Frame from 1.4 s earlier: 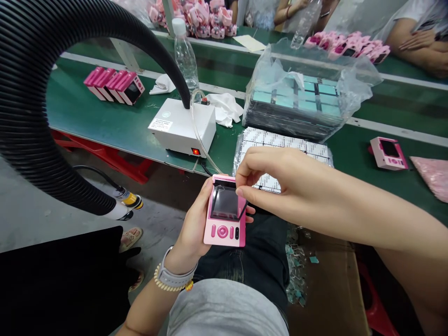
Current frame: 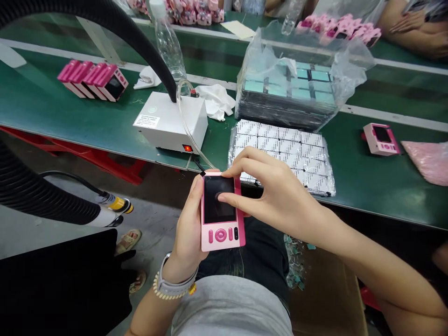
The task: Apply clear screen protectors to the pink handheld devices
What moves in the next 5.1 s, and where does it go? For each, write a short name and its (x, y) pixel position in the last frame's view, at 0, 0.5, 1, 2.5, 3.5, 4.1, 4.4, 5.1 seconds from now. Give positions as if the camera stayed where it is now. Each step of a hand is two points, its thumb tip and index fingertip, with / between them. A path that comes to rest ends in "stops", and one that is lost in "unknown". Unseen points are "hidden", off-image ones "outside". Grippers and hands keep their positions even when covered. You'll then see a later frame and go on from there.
pink handheld device: (222, 212) (222, 215) (222, 220) (221, 223) (229, 206) (244, 185) (247, 180) (257, 165)
clear black-framed screen protector: (219, 199) (220, 203) (219, 208) (218, 212) (226, 198) (242, 179) (243, 173) (249, 156)
left hand: (200, 176)/(218, 175) (201, 180)/(213, 174) (199, 181)/(218, 176) (195, 184)/(218, 179) (217, 177)/(223, 172) (241, 154)/(240, 161) (237, 152)/(236, 158) (254, 158)/(242, 146)
right hand: (222, 195)/(229, 187) (236, 185)/(229, 190) (237, 185)/(230, 193) (233, 192)/(228, 198) (253, 200)/(227, 172) (243, 181)/(247, 164) (246, 181)/(250, 161) (270, 155)/(258, 144)

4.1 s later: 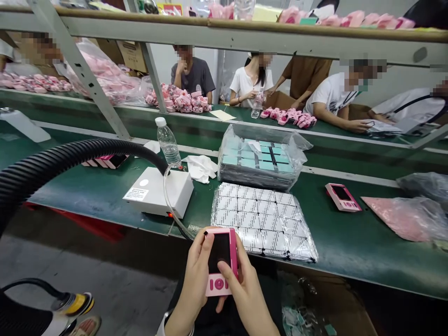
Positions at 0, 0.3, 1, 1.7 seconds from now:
pink handheld device: (221, 260) (224, 253) (233, 236) (235, 221)
clear black-framed screen protector: (219, 252) (221, 244) (225, 226) (229, 220)
left hand: (215, 230)/(218, 230) (213, 225)/(216, 225) (228, 231)/(220, 214) (217, 219)/(209, 212)
right hand: (218, 258)/(227, 230) (222, 257)/(229, 227) (240, 229)/(234, 212) (251, 224)/(246, 206)

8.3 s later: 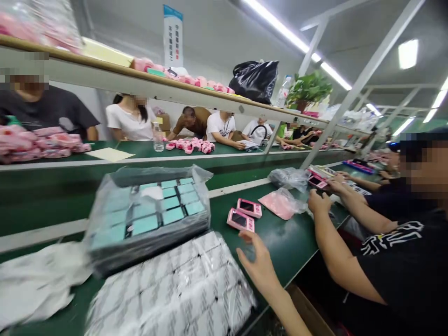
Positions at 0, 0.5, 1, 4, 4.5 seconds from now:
pink handheld device: (241, 221) (239, 226) outside hidden hidden
right hand: (239, 251)/(238, 237) (240, 238)/(247, 219) outside/(298, 334) outside unknown

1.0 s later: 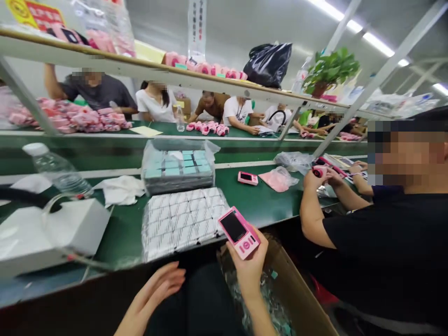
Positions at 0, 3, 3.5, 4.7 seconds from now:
pink handheld device: (238, 232) outside (211, 302) (236, 233)
left hand: (176, 268)/(182, 255) (147, 292)/(142, 280) (202, 317)/(219, 272) (229, 241)/(232, 243)
right hand: (230, 240)/(252, 227) (220, 264)/(221, 254) outside/(213, 264) (233, 256)/(243, 224)

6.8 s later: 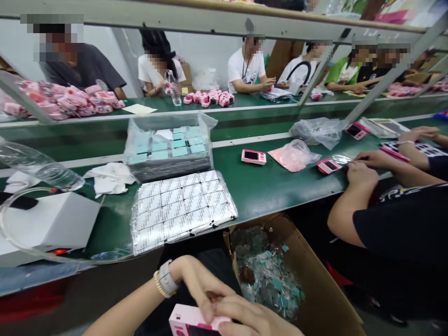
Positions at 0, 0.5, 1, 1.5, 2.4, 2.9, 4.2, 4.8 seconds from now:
pink handheld device: (196, 324) (126, 293) (139, 227) (150, 219) (153, 222) (178, 234) (152, 239) (154, 239)
clear black-framed screen protector: hidden hidden hidden hidden (218, 188) (184, 223) (166, 233) (168, 235)
teal backing film: hidden hidden hidden hidden (218, 188) hidden hidden (172, 237)
left hand: outside/(227, 331) (123, 278)/(154, 256) (142, 204)/(153, 206) (157, 199)/(161, 199) (163, 198)/(167, 201) (179, 212)/(184, 211) (164, 221)/(161, 201) (164, 222)/(165, 199)
right hand: outside/(206, 328) (186, 220)/(182, 208) (191, 212)/(193, 203) (190, 212)/(192, 203) (227, 192)/(225, 196) (198, 239)/(187, 234) (174, 253)/(162, 256) (182, 239)/(178, 241)

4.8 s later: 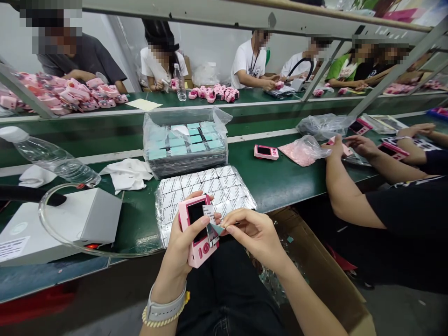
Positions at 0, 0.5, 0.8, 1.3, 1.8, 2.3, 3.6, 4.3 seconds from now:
pink handheld device: (198, 230) (197, 229) (199, 230) (203, 230) (219, 231) (236, 235) (223, 234) (221, 233)
clear black-framed screen protector: (213, 225) (213, 225) (214, 227) (217, 230) (228, 232) (247, 233) (238, 234) (237, 234)
teal backing film: (218, 227) (227, 209) (228, 208) (283, 209) hidden hidden hidden hidden
left hand: (210, 213)/(199, 192) (209, 212)/(198, 191) (212, 214)/(199, 192) (214, 215)/(205, 192) (222, 219)/(210, 186) (262, 233)/(231, 197) (246, 229)/(220, 195) (241, 227)/(217, 196)
right hand: (227, 229)/(225, 230) (243, 208)/(242, 212) (247, 204)/(246, 207) (297, 214)/(297, 213) (279, 232)/(278, 238) (252, 251)/(254, 248) (250, 245)/(266, 258) (241, 250)/(247, 250)

